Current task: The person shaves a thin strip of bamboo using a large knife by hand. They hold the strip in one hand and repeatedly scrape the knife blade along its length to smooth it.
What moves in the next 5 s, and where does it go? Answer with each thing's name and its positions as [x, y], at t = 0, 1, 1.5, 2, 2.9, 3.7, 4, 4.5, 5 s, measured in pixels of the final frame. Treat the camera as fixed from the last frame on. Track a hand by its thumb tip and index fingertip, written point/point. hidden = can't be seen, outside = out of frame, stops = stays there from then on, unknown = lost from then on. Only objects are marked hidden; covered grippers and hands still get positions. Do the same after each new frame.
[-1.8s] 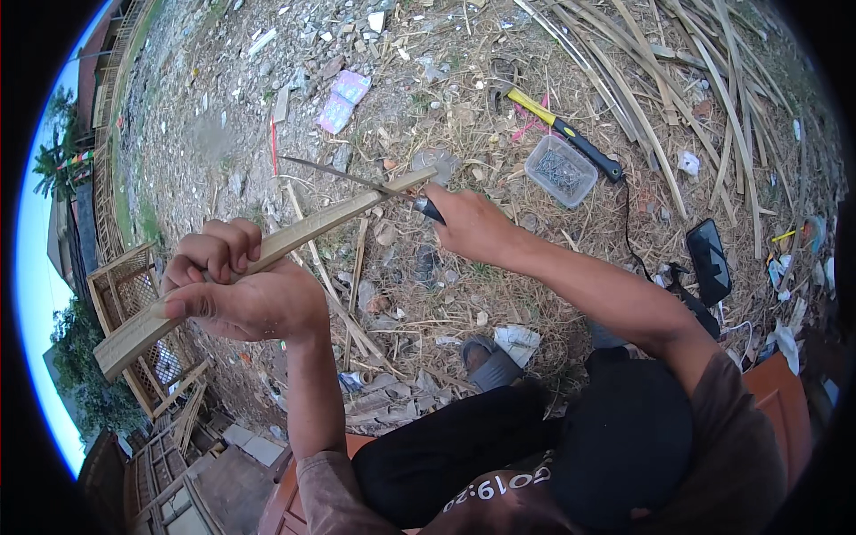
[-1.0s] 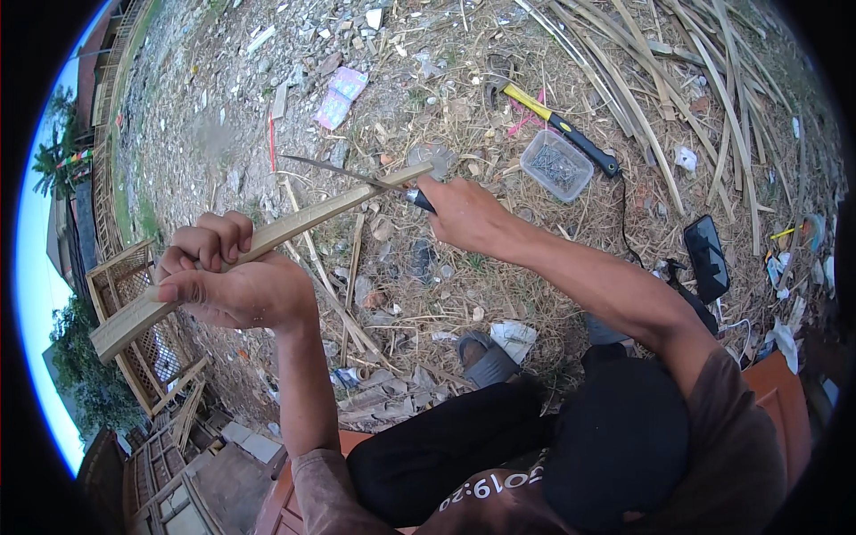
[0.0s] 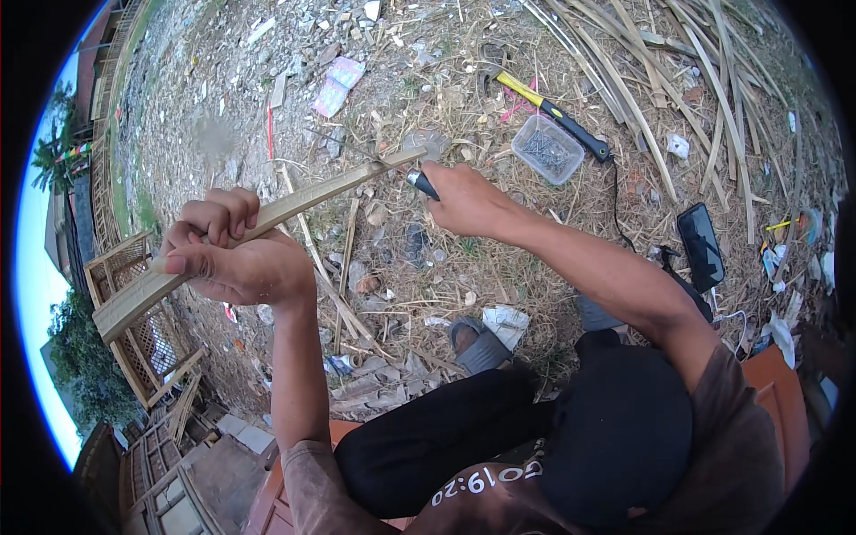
pale bamboo strip: [284, 209] [279, 198] [281, 197] [277, 197] [291, 190] [279, 201] [278, 194] [285, 194] [286, 199]
large black-handled knife: [381, 162] [401, 161] [397, 163] [422, 159] [437, 162] [422, 164] [444, 159] [439, 162] [426, 170]
left hand: [160, 271]/[212, 242] [147, 253]/[199, 237] [143, 258]/[193, 240] [140, 254]/[194, 236] [140, 256]/[191, 238] [147, 263]/[194, 245] stops
right hand: [439, 199]/[437, 185] [462, 193]/[460, 183] [452, 196]/[449, 182] [470, 191]/[467, 179] [481, 196]/[477, 181] [473, 197]/[470, 184] [484, 196]/[482, 182] [486, 199]/[483, 185] [490, 200]/[486, 185]

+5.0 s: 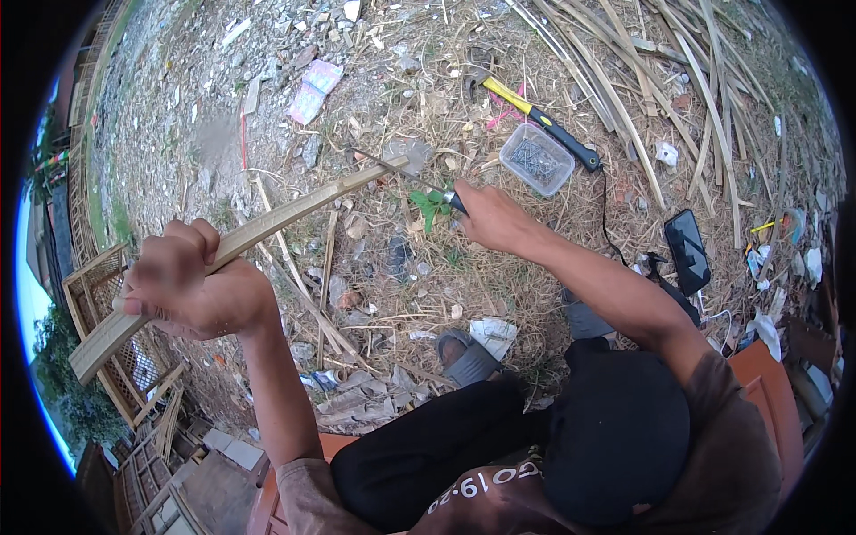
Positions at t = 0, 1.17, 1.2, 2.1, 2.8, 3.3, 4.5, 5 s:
pale bamboo strip: [265, 225] [259, 235] [261, 231] [255, 223] [264, 225] [250, 232] [246, 235] [237, 256]
large black-handled knife: [411, 178] [338, 205] [360, 193] [416, 176] [410, 177] [386, 186] [423, 191] [328, 227]
left hand: [115, 312]/[165, 280] [132, 359]/[162, 284] [131, 357]/[161, 283] [120, 331]/[154, 271] [122, 341]/[158, 277] [119, 332]/[153, 276] [126, 321]/[166, 270] [140, 330]/[180, 285]
right hand: [478, 208]/[473, 193] [404, 241]/[413, 229] [414, 231]/[423, 221] [447, 210]/[458, 204] [437, 224]/[449, 219] [433, 227]/[442, 221] [455, 220]/[466, 218] [388, 272]/[406, 257]

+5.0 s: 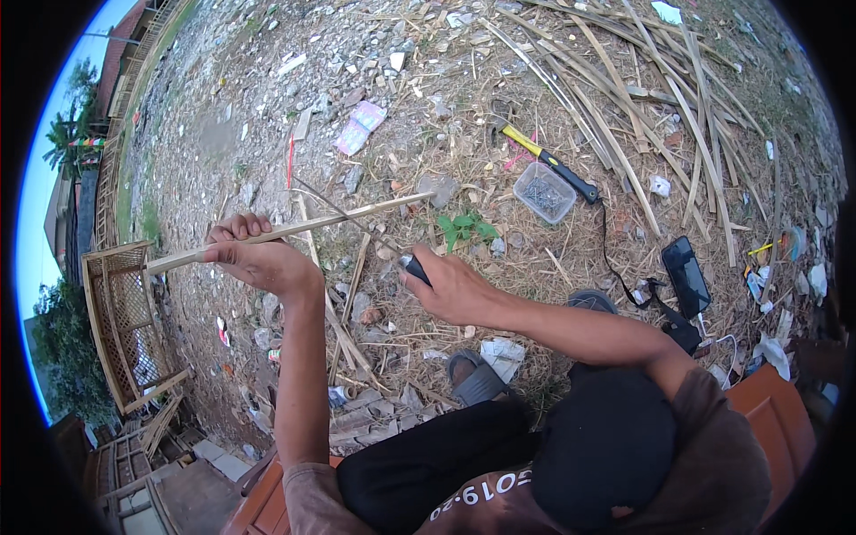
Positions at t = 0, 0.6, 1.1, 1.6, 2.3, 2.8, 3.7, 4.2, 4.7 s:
pale bamboo strip: [297, 227] [297, 232] [299, 231] [313, 232] [323, 221] [331, 221] [326, 223] [318, 224] [253, 260]
large black-handled knife: [368, 231] [360, 236] [361, 233] [388, 210] [390, 211] [397, 207] [367, 228] [437, 208] [500, 237]
left hand: [197, 259]/[239, 241] [200, 269]/[244, 246] [208, 267]/[245, 243] [228, 274]/[255, 247] [227, 275]/[257, 250] [237, 276]/[261, 243] [229, 275]/[254, 246] [209, 274]/[241, 247] [162, 275]/[177, 253]
right hand: [413, 274]/[429, 265] [418, 269]/[432, 260] [419, 250]/[434, 242] [433, 248]/[448, 243] [422, 259]/[438, 250] [427, 253]/[440, 243] [421, 257]/[436, 255] [449, 236]/[461, 236] [531, 273]/[537, 263]

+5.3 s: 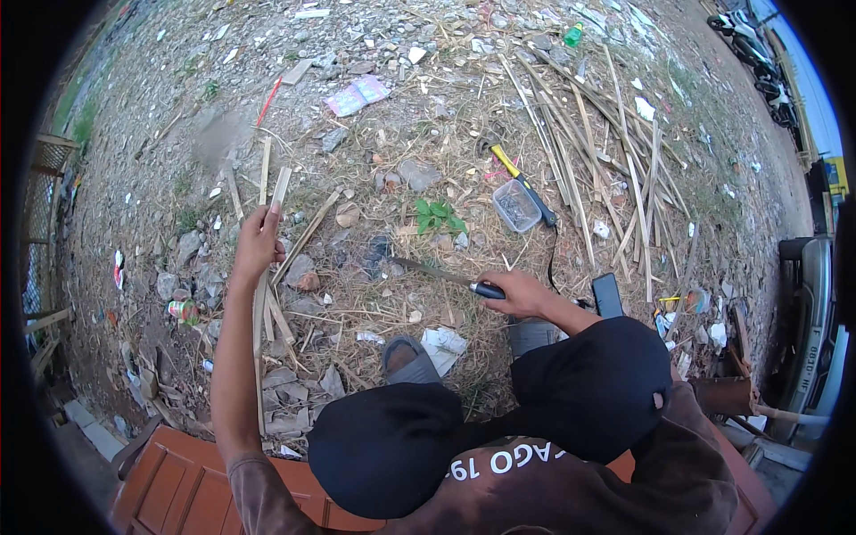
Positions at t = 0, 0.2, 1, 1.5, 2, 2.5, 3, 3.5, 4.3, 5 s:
pale bamboo strip: [262, 281] [249, 280] [359, 140] [400, 290] [361, 276] [325, 268] [359, 220] [335, 227] [402, 147] [375, 145]
large black-handled knife: [451, 277] [431, 297] [342, 281] stops
clear plastic box of nails: [516, 206] [516, 206] [516, 206] [513, 204] [600, 218] [561, 238] stops
black smartphone: [607, 297] [607, 297] [607, 297] [607, 297] [607, 297] [607, 297] [600, 302] [626, 382] hidden hidden
brown bamboo strip: [588, 140] [588, 140] [588, 140] [588, 140] [588, 140] [588, 140] [588, 140] [588, 140] [588, 140] [633, 115]
left hand: [275, 203]/[279, 222] [265, 210]/[267, 227] [325, 168]/[305, 162] [411, 305]/[411, 274] [366, 284]/[371, 257] [337, 263]/[331, 244] [339, 198]/[334, 181] [326, 210]/[319, 197] [353, 175]/[356, 158] [377, 184]/[376, 161]
right hand: [487, 304]/[482, 284] [474, 315]/[461, 295] [497, 230]/[517, 180] [497, 234]/[516, 185] [582, 241]/[606, 208] [567, 264]/[591, 235] [588, 334]/[617, 304] [609, 385]/[624, 397] [609, 270]/[616, 258] [585, 177]/[589, 181]

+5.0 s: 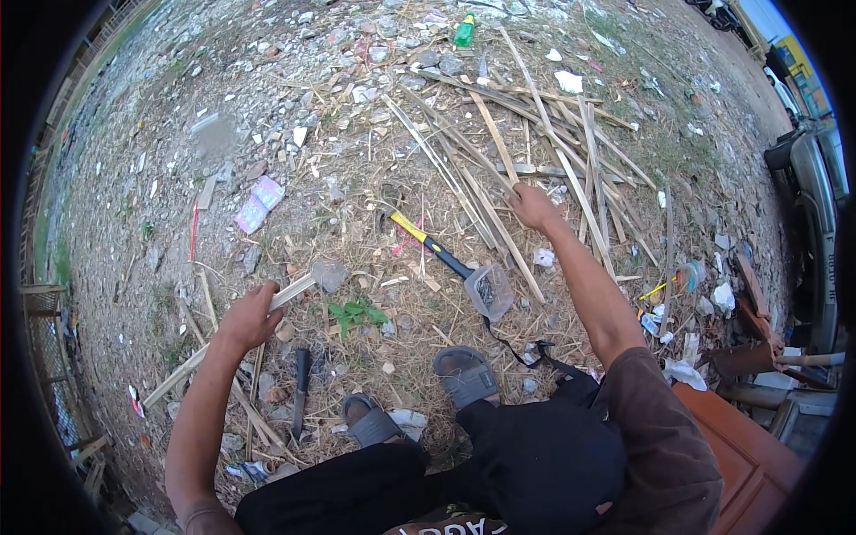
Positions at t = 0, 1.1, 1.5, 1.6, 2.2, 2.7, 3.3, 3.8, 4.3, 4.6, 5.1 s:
pale bamboo strip: [221, 341] [245, 329] [250, 285] stops
large black-handled knife: [301, 392] [301, 392] [301, 392] [301, 392] [305, 394] [358, 356] [290, 295] [270, 297] [280, 291] [263, 295] [276, 287]
brown bamboo strip: [498, 140] [325, 253] [285, 280] [259, 294] [165, 375] [194, 289] [216, 286] [224, 317] [217, 308] stops
left hand: [281, 312]/[274, 289] [289, 278]/[281, 270] [296, 291]/[286, 265] [257, 296]/[270, 283] [149, 366]/[171, 373] [155, 273]/[154, 266] [174, 269]/[203, 280] [210, 317]/[216, 301] [211, 308]/[214, 301] [206, 312]/[213, 308] [194, 315]/[209, 307]
right hand: [506, 199]/[514, 200] [380, 371]/[378, 368] [368, 380]/[370, 372] [376, 378]/[369, 366] [311, 387]/[305, 380] [410, 367]/[408, 353] [308, 326]/[320, 312] [315, 330]/[326, 315] [321, 330]/[331, 314] [315, 338]/[323, 322] [319, 319]/[330, 306]

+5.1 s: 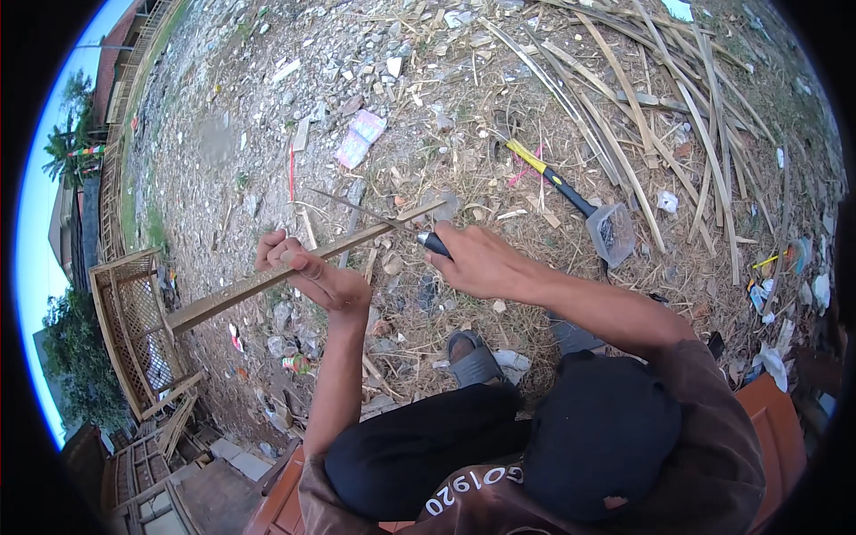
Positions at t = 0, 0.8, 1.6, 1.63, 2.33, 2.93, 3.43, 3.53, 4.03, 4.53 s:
large black-handled knife: [388, 222] [399, 218] [471, 208] [468, 209] [407, 214] [343, 270] [369, 222] [356, 236] [369, 225] [369, 222]
left hand: [293, 265]/[311, 251] [292, 256]/[310, 247] [308, 257]/[313, 241] [310, 256]/[314, 242] [194, 320]/[239, 302] [206, 330]/[244, 306] [208, 318]/[240, 296] [205, 305]/[242, 291] [199, 287]/[238, 290] [198, 288]/[236, 280]
right hand: [435, 254]/[447, 240] [432, 260]/[445, 247] [477, 238]/[488, 230] [483, 237]/[494, 229] [440, 253]/[441, 227] [405, 304]/[408, 282] [420, 261]/[430, 244] [414, 276]/[425, 257] [416, 268]/[424, 253] [416, 259]/[428, 246]

